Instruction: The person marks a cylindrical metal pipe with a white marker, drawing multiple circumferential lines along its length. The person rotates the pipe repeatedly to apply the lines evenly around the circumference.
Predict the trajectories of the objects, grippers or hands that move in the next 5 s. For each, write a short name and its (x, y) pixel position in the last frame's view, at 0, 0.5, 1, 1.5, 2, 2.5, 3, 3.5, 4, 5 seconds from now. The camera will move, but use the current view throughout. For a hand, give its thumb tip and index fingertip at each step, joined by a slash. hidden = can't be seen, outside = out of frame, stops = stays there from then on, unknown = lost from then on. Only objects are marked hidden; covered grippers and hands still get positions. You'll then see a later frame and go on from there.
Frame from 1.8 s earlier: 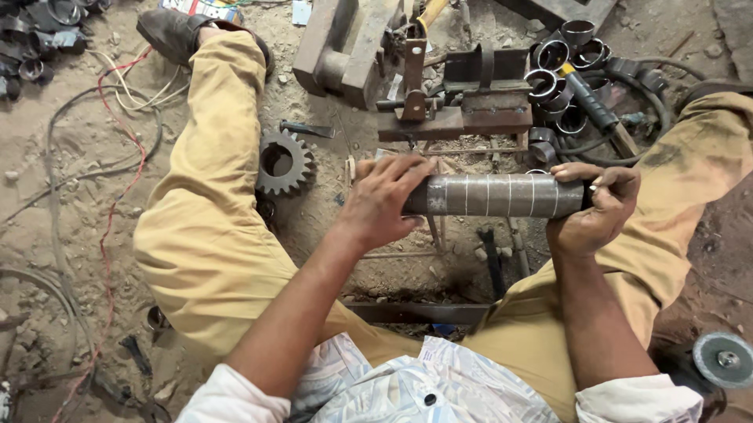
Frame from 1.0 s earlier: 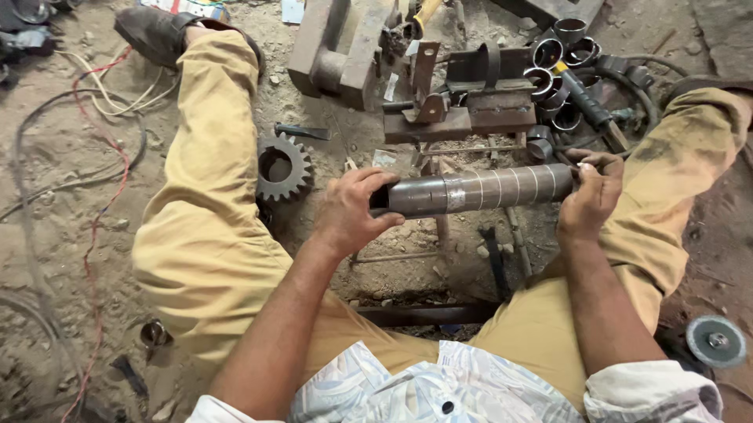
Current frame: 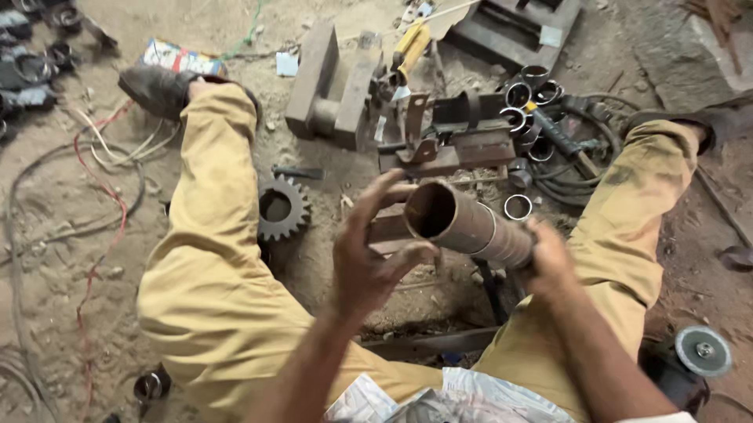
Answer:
metal pipe with white lines: (468, 224) (464, 196) (420, 224) stops
small white chalk marker: hidden hidden (514, 205) (507, 204) (505, 200) (496, 197) stops
left hand: (430, 255)/(392, 186) (467, 270)/(446, 227) (403, 249)/(411, 202) (395, 245)/(408, 205) (394, 258)/(380, 202) (441, 251)/(445, 195) (435, 247)/(435, 199) (434, 246)/(434, 204) (435, 246)/(435, 205) (439, 247)/(434, 211)
right hand: (529, 222)/(515, 221) (478, 247)/(467, 243) (520, 205)/(519, 201) (512, 204)/(511, 197) (508, 202)/(509, 194) (501, 197)/(499, 190) (499, 195)/(496, 189) (501, 195)/(500, 189) stops

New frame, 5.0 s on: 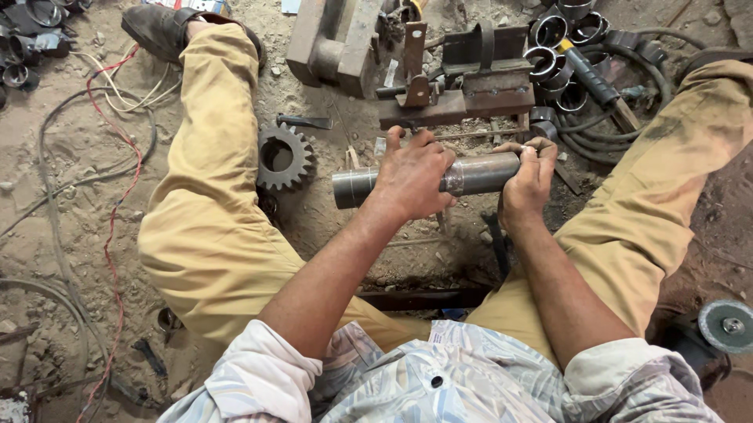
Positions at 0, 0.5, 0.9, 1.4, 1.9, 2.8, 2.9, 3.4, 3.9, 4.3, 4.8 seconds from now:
left hand: (447, 205)/(444, 166) (452, 216)/(454, 138) (364, 216)/(348, 148) (352, 207)/(343, 158) (350, 193)/(338, 156) (345, 180)/(346, 175) (346, 181)/(346, 173) (348, 188)/(335, 161) (433, 219)/(435, 156) (433, 200)/(436, 153) (435, 202)/(437, 157)
right hand: (530, 147)/(529, 141) (526, 147)/(526, 140) (528, 144)/(527, 140) (523, 140)/(519, 136) (527, 136)/(525, 129) (530, 139)/(527, 135) (530, 138)/(529, 134) (529, 137)/(527, 132) (519, 137)/(517, 135) stops

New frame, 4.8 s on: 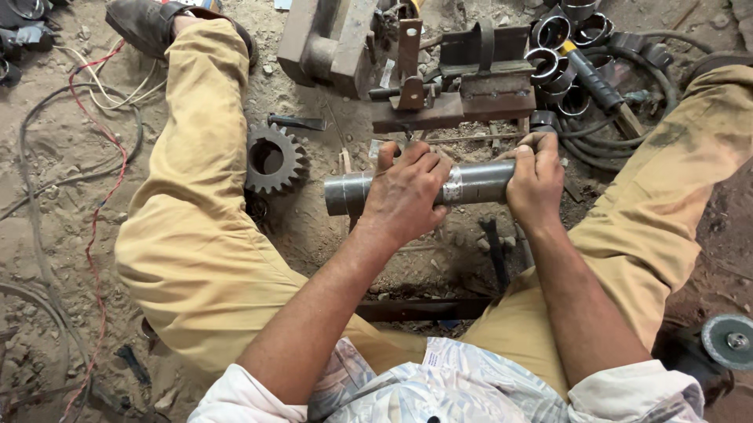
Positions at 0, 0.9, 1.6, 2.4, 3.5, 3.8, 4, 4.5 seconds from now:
metal pipe with white lines: (421, 188) (420, 188) (427, 187) (425, 184) (434, 191) (439, 190) (431, 191) (429, 186)
small white chalk marker: hidden (519, 151) (483, 170) (473, 169) (478, 171) (478, 192) (482, 188) (476, 182)
left hand: (441, 212)/(444, 166) (376, 199)/(346, 152) (342, 174)/(350, 178) (332, 175)/(353, 177) (349, 167)/(353, 193) (349, 165)/(352, 191) (348, 171)/(351, 183) (346, 175)/(347, 177)
right hand: (526, 145)/(524, 143) (527, 150)/(523, 150) (490, 174)/(489, 166) (481, 171)/(483, 162) (489, 173)/(487, 163) (487, 195)/(489, 188) (492, 190)/(494, 180) (482, 188)/(487, 176)

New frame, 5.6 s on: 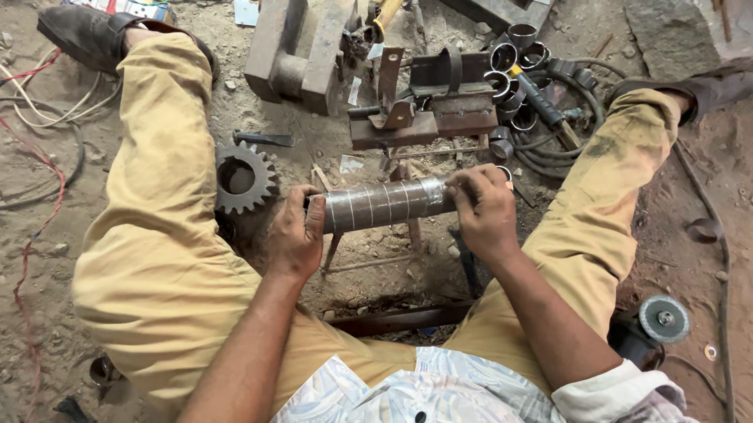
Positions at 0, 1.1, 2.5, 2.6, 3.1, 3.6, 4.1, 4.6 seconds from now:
left hand: (319, 198)/(314, 192) (313, 186)/(309, 198) (325, 201)/(314, 198) (324, 196)/(313, 197) (317, 189)/(309, 199) (316, 180)/(309, 201) (321, 197)/(308, 197) (316, 186)/(304, 191)

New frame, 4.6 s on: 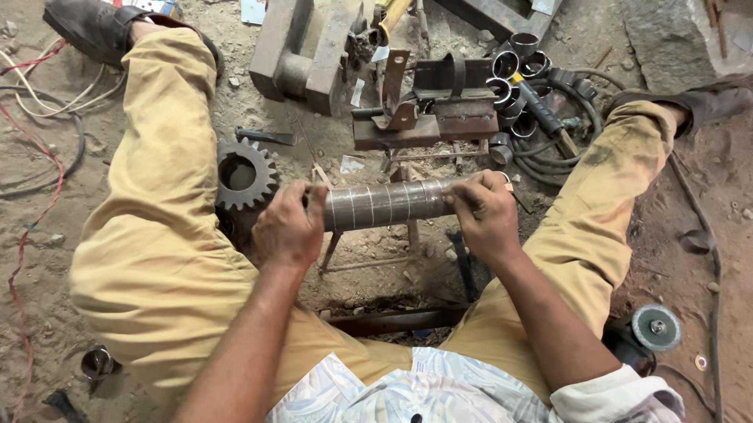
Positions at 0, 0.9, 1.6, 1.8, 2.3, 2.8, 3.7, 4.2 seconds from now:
metal pipe with white lines: (400, 201) (399, 201) (398, 203) (395, 201) (392, 206) (389, 208) (378, 209) (380, 209)
small white chalk marker: (446, 195) (441, 182) (439, 185) (440, 202) (466, 204) (468, 190) (463, 183) (463, 180)
left hand: (321, 186)/(308, 191) (325, 192)/(310, 199) (321, 186)/(303, 197) (315, 169)/(302, 195) (318, 166)/(295, 194) (347, 199)/(321, 195) (401, 236)/(404, 184) (402, 233)/(399, 193)
right hand: (454, 195)/(452, 190) (446, 184)/(447, 176) (446, 188)/(445, 180) (444, 203)/(443, 198) (469, 206)/(473, 205) (472, 192)/(472, 187) (468, 182)/(466, 177) (467, 182)/(465, 174)

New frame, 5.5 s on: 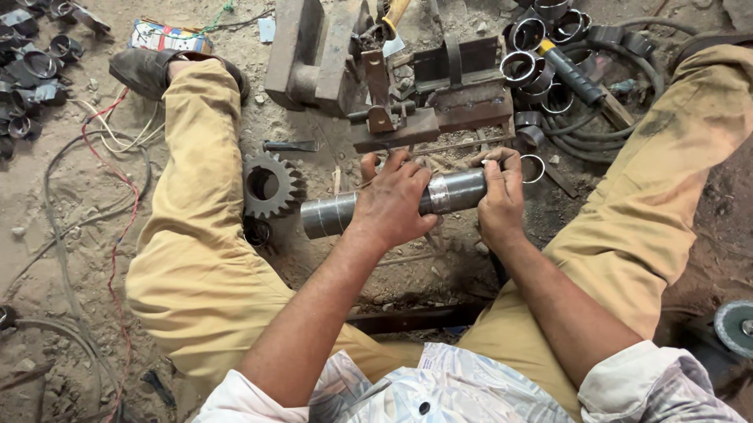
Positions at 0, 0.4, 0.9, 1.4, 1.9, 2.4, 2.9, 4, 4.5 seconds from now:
small white chalk marker: (485, 162) (485, 162) (484, 163) (488, 163) (465, 180) (457, 179) (458, 185) (502, 169) (493, 178)
right hand: (490, 163)/(488, 158) (490, 163)/(488, 157) (490, 163)/(488, 157) (494, 163)/(492, 157) (471, 183)/(470, 176) (461, 181)/(462, 172) (462, 184)/(461, 175) (507, 174)/(511, 170) (500, 178)/(498, 173)

